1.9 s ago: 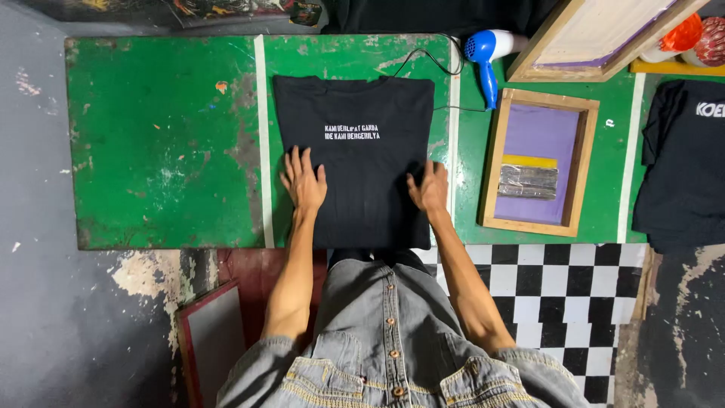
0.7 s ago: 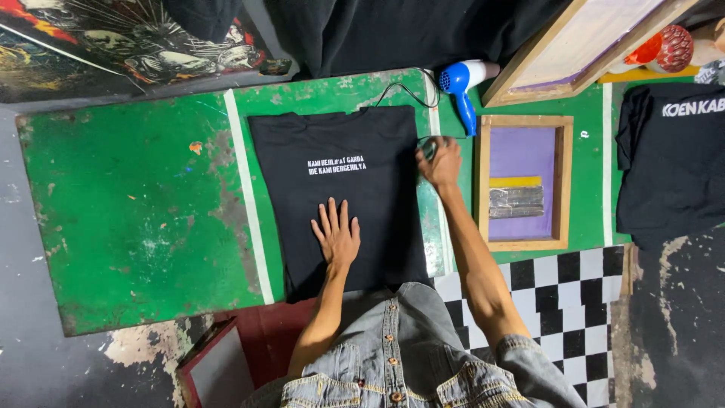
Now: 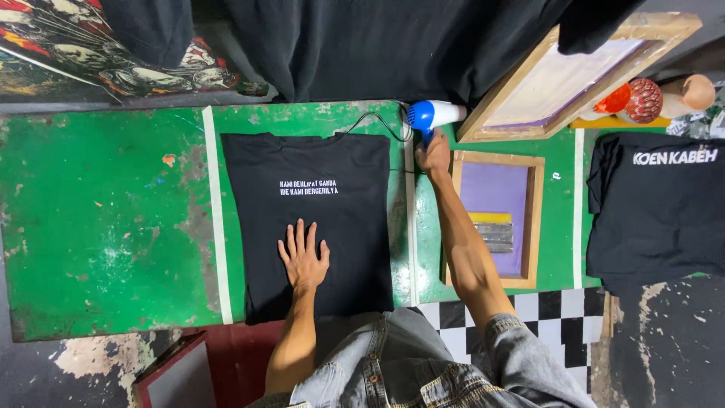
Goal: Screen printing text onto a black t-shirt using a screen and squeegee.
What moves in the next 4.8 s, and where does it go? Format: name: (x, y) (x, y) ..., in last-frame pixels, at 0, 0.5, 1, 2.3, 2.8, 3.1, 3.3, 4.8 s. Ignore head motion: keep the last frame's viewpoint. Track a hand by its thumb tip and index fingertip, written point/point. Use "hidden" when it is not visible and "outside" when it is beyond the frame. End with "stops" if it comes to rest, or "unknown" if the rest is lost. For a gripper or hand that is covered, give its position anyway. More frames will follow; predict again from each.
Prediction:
blue and white hair dryer: (427, 116) (379, 199) (401, 292) (370, 260) (331, 222) (329, 221) (283, 235) (292, 255)
left hand: (324, 241)/(315, 223) (322, 241)/(313, 223) (315, 244)/(305, 225) (289, 213)/(283, 189) (289, 209)/(275, 185) (293, 215)/(287, 189) (297, 232)/(293, 226) (304, 207)/(303, 184)
right hand: (416, 147)/(431, 134) (377, 209)/(389, 207) (406, 279)/(420, 286) (376, 269)/(380, 283) (340, 237)/(344, 248) (338, 236)/(345, 247) (299, 250)/(309, 254) (306, 264)/(321, 277)

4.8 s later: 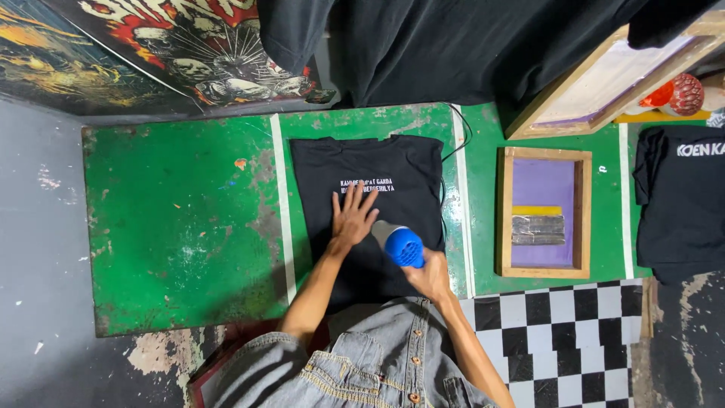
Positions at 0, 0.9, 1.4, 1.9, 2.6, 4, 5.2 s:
blue and white hair dryer: (401, 245) (457, 229) (393, 228) (486, 202) (454, 208) (441, 189) (369, 239)
left hand: (377, 211)/(377, 189) (371, 207)/(366, 182) (407, 229)/(414, 207) (391, 206)/(386, 183) (406, 214)/(402, 191) (347, 214)/(341, 192) (392, 225)/(393, 202)
right hand: (399, 258)/(413, 270) (447, 244)/(451, 258) (386, 250)/(393, 253) (466, 213)/(465, 223) (442, 222)/(447, 235) (426, 206)/(432, 218) (366, 260)/(375, 261)

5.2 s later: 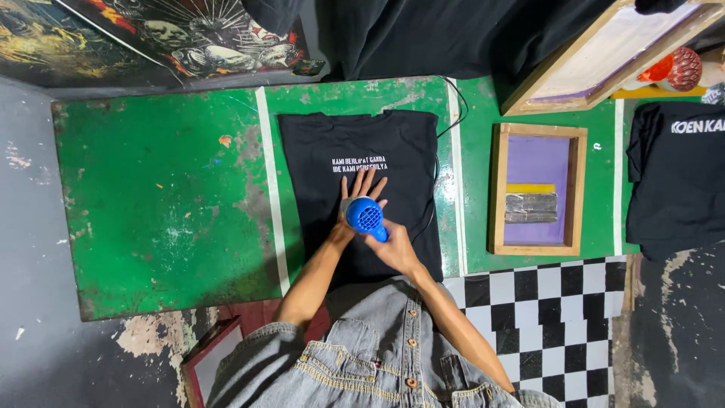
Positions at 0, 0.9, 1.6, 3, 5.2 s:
blue and white hair dryer: (364, 215) (433, 205) (511, 212) (430, 204) (387, 198)
left hand: (386, 202)/(387, 178) (409, 200)/(406, 177) (353, 177)/(345, 158) (384, 215)/(377, 194) (361, 192)/(365, 164)
right hand: (360, 237)/(370, 238) (418, 217)/(420, 224) (489, 210)/(486, 222) (422, 220)/(413, 224) (375, 217)/(374, 222)

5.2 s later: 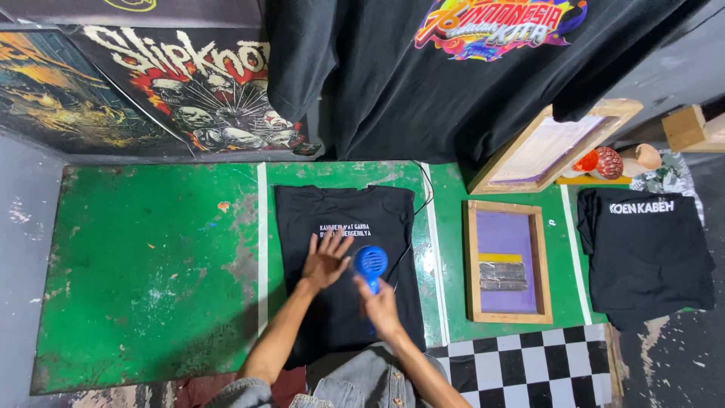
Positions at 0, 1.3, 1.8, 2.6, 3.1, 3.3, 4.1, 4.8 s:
blue and white hair dryer: (370, 263) (427, 257) (452, 264) (409, 263) (419, 269) (393, 239) (401, 273) (384, 262)
left hand: (345, 263)/(348, 236) (347, 271)/(344, 246) (337, 261)/(326, 238) (335, 250)/(329, 227) (353, 265)/(346, 241) (372, 284)/(373, 259) (360, 254)/(352, 231) (346, 244)/(342, 223)
right hand: (360, 281)/(359, 287) (414, 271)/(411, 276) (435, 275)/(433, 284) (398, 282)/(394, 281) (407, 283)/(404, 289) (380, 255)/(383, 270) (393, 289)/(394, 301) (379, 281)/(382, 291)

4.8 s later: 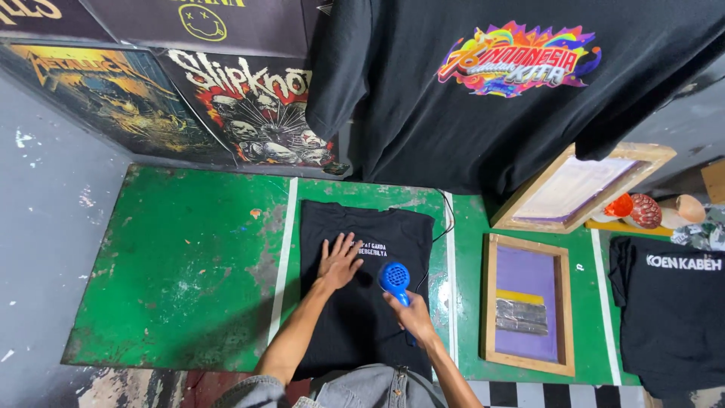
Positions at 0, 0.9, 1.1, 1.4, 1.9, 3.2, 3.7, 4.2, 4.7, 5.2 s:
blue and white hair dryer: (394, 279) (410, 263) (413, 267) (383, 287) (436, 273) (471, 285) (348, 315) (477, 291) (343, 306) (457, 275)
left hand: (362, 262)/(360, 242) (372, 268)/(369, 247) (365, 258)/(361, 239) (385, 299)/(381, 272) (362, 276)/(361, 256) (357, 287)/(354, 266) (384, 294)/(384, 272) (347, 274)/(339, 255) (397, 297)/(395, 274) (341, 269)/(337, 250)
right hand: (388, 296)/(390, 307) (401, 281)/(400, 289) (405, 284)/(405, 293) (375, 306)/(375, 315) (419, 283)/(423, 301) (451, 291)/(452, 303) (348, 335)/(361, 335) (457, 295)/(455, 306) (340, 324)/(349, 328) (436, 284)/(438, 298)

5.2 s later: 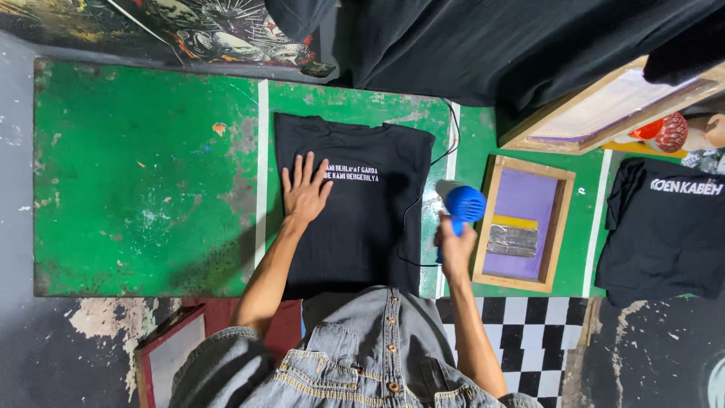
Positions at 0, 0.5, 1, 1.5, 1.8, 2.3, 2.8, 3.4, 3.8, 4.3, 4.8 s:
blue and white hair dryer: (463, 205) (340, 233) (389, 204) (322, 235) (383, 208) (426, 197) (340, 211) (458, 213) (358, 246) (462, 207) (355, 242)
left hand: (332, 184)/(327, 162) (352, 224)/(344, 196) (330, 191)/(323, 167) (362, 217)/(353, 190) (350, 206)/(348, 182) (352, 195)/(343, 170) (361, 202)/(366, 180) (384, 205)/(375, 180) (378, 212)/(378, 189) (365, 198)/(359, 176) (390, 212)/(393, 191)
right hand: (439, 213)/(438, 228) (339, 255)/(343, 253) (379, 226)/(384, 231) (322, 260)/(330, 260) (373, 231)/(375, 234) (408, 211)/(406, 223) (336, 233)/(347, 239) (443, 228)/(448, 238) (364, 264)/(374, 265) (448, 220)/(450, 233) (356, 263)/(370, 272)

